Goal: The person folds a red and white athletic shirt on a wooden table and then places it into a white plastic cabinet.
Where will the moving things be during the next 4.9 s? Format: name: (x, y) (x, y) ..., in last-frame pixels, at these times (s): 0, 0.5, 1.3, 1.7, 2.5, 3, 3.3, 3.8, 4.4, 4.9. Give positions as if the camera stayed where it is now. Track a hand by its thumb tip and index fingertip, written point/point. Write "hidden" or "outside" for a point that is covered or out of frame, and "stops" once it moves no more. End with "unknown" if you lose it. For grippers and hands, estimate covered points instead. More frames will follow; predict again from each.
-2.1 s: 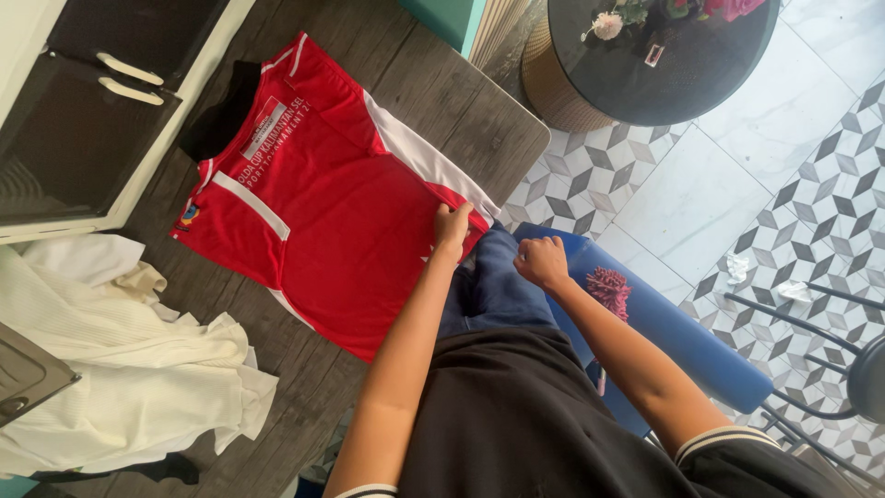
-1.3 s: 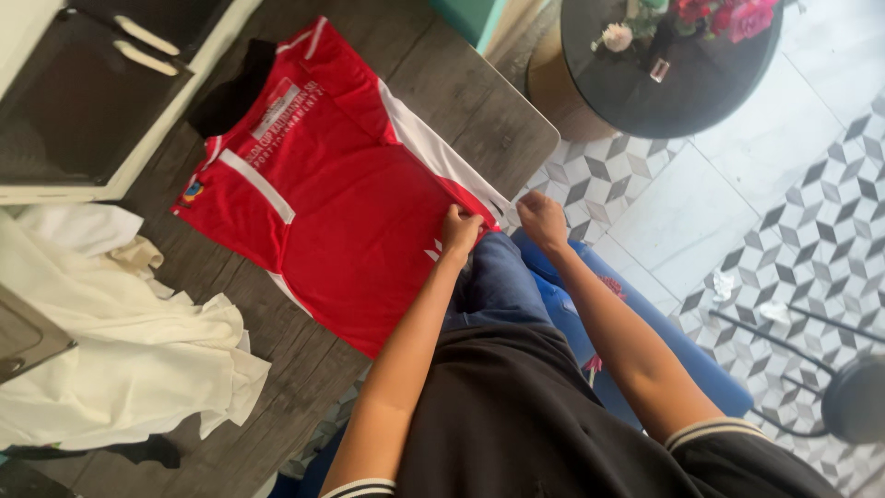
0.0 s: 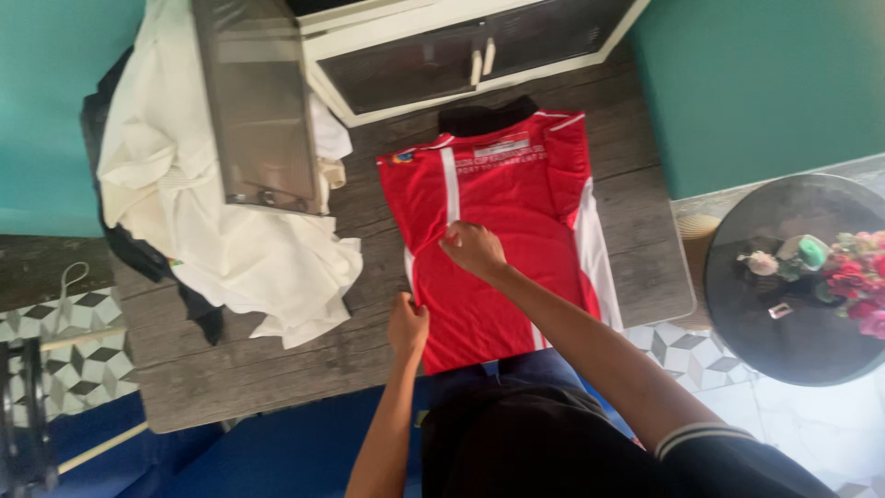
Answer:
red and white athletic shirt: (498, 235) (496, 240) (506, 220) (518, 215) (536, 228) (535, 226) (533, 223) (522, 222) (515, 218) (521, 240)
left hand: (424, 306)/(414, 303) (421, 304)/(411, 295) (460, 303)/(447, 278) (460, 351)/(448, 343) (514, 373)/(511, 365) (493, 371)/(479, 356) (493, 370)/(479, 354) (503, 365)/(481, 352) (506, 355)/(495, 347) (499, 339)/(499, 331)
right hand: (444, 244)/(452, 239) (391, 208)/(399, 197) (450, 196)/(461, 194) (481, 272)/(488, 265) (511, 346)/(518, 342) (530, 337)/(525, 339) (522, 355)/(532, 346) (598, 337)/(617, 317) (602, 336)/(601, 324) (636, 310)/(627, 301)

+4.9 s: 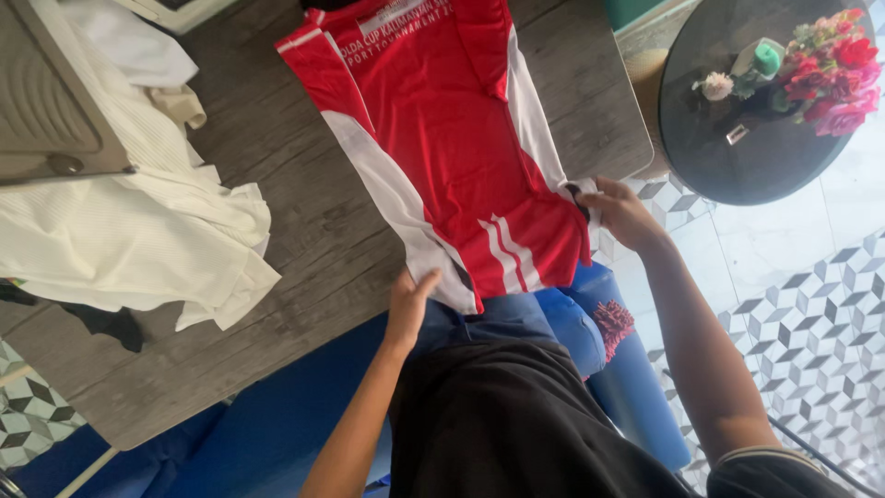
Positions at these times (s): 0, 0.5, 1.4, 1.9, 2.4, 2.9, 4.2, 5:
red and white athletic shirt: (442, 152) (447, 128) (438, 120) (437, 122) (442, 111) (439, 106) (433, 119) (428, 116)
left hand: (439, 270)/(440, 260) (442, 261)/(425, 264) (375, 188)/(376, 193) (395, 174)/(387, 168) (374, 144)/(360, 137) (373, 174)/(349, 171) (393, 255)/(379, 249) (376, 139)/(369, 135)
right hand: (582, 202)/(573, 193) (560, 212)/(562, 207) (529, 115)/(517, 127) (503, 125)/(506, 106) (523, 81)/(528, 75) (536, 104)/(547, 90) (555, 192)/(559, 186) (500, 99)/(497, 88)

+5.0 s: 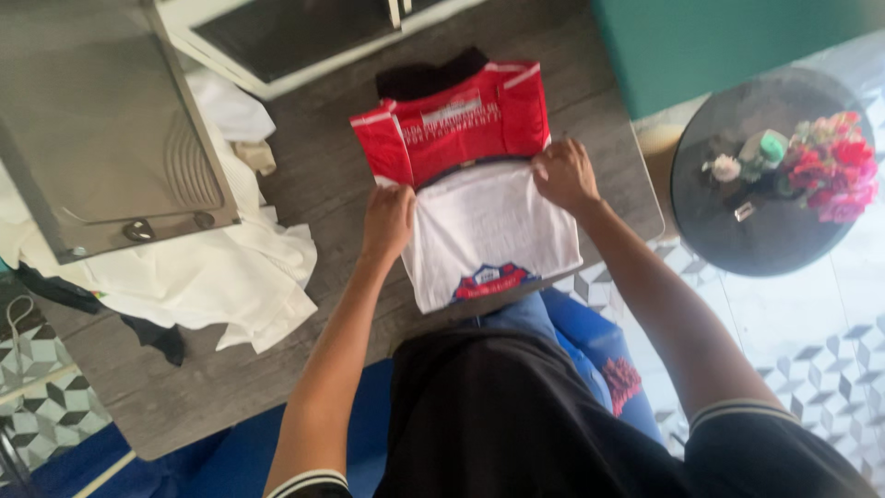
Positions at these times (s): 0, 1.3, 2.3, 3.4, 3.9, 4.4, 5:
red and white athletic shirt: (467, 187) (476, 175) (478, 180) (481, 198) (486, 166) (469, 148) (473, 158)
left hand: (416, 206)/(411, 203) (446, 229)/(427, 196) (446, 248)/(424, 211) (428, 321)/(421, 312) (393, 167)/(388, 168) (378, 119)/(365, 122) (417, 225)/(406, 231)
right hand: (537, 175)/(535, 165) (477, 235)/(474, 197) (571, 231)/(588, 195) (603, 278)/(602, 267) (591, 131)/(594, 125) (553, 77)/(564, 62) (555, 200)/(564, 200)

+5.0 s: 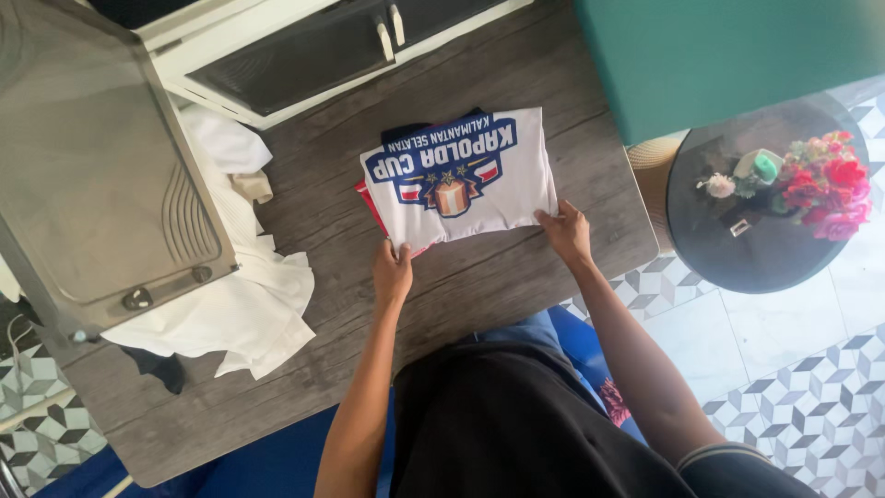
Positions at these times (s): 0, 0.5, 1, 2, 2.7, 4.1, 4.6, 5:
red and white athletic shirt: (459, 180) (469, 219) (472, 244) (472, 228) (469, 232) (469, 251) (469, 243) (477, 242)
left hand: (407, 246)/(397, 252) (403, 271)/(391, 272) (385, 252)/(367, 246) (382, 214)/(360, 202) (396, 280)/(395, 278) (379, 210)/(376, 230) (374, 203)/(373, 216) (440, 249)/(422, 218)
right hand: (540, 217)/(550, 218) (558, 249)/(561, 244) (567, 222)/(576, 211) (546, 177)/(555, 163) (558, 255)/(557, 251) (549, 189)/(551, 192) (556, 183)/(559, 184) (471, 254)/(467, 219)

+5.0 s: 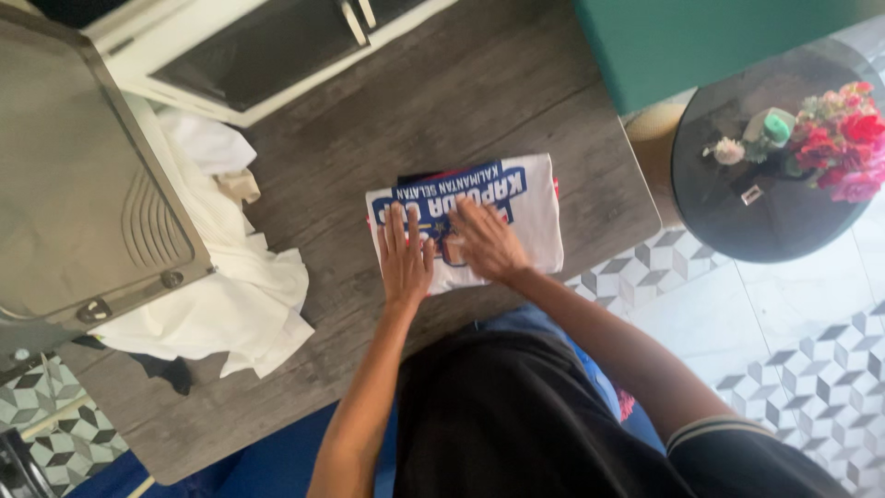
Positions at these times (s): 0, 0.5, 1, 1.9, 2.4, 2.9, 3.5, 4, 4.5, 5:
red and white athletic shirt: (466, 225) (468, 220) (467, 220) (460, 220) (462, 223) (461, 219) (464, 211) (464, 231) (461, 241) (453, 239)
left hand: (428, 234)/(407, 203) (424, 237)/(403, 205) (422, 235)/(404, 204) (410, 228)/(392, 198) (449, 218)/(435, 185) (397, 213)/(372, 186) (392, 268)/(366, 243) (401, 265)/(379, 257) (396, 255)/(374, 252) (403, 255)/(397, 245)
right hand: (460, 238)/(455, 202) (526, 200)/(536, 166) (495, 255)/(496, 219) (517, 243)/(521, 209) (474, 231)/(477, 192) (520, 191)/(536, 151) (550, 223)/(572, 195) (520, 207)/(541, 178) (535, 231)/(566, 212) (509, 233)/(511, 223)

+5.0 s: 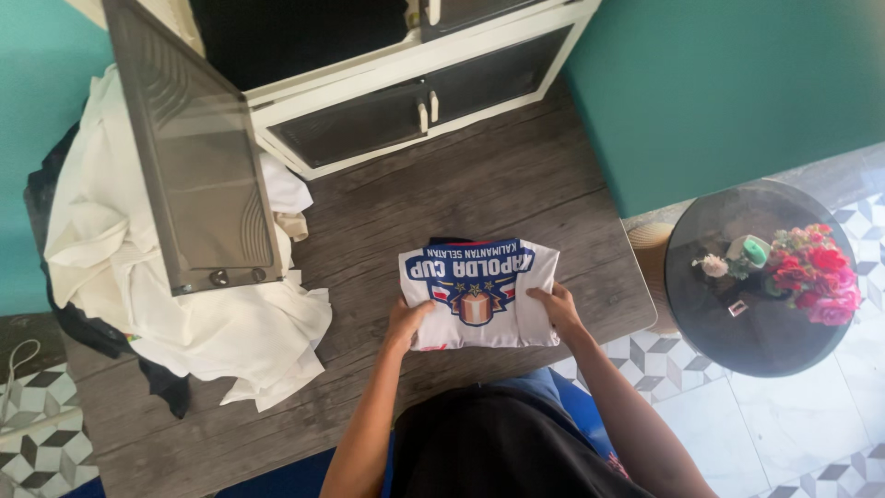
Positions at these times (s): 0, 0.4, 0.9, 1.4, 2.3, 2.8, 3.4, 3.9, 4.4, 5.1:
red and white athletic shirt: (478, 293) (465, 294) (467, 296) (482, 298) (469, 302) (474, 312) (485, 298) (486, 143) (461, 12) outside
smoky translucent cabinet door: (491, 11) (491, 11) (491, 11) outside (645, 39) (750, 19) stops
left hand: (432, 303)/(425, 296) (431, 305)/(419, 291) (402, 313)/(384, 304) (421, 286)/(384, 267) (394, 322)/(370, 305) (417, 327)/(403, 320) (437, 294)/(430, 279) (371, 152)/(359, 118) outside outside
right hand: (530, 290)/(531, 285) (504, 281)/(510, 267) (533, 270)/(546, 241) (449, 60)/outside (634, 178)/(641, 155) (542, 308)/(550, 302) (545, 286)/(541, 267) (623, 128)/(618, 81) outside outside

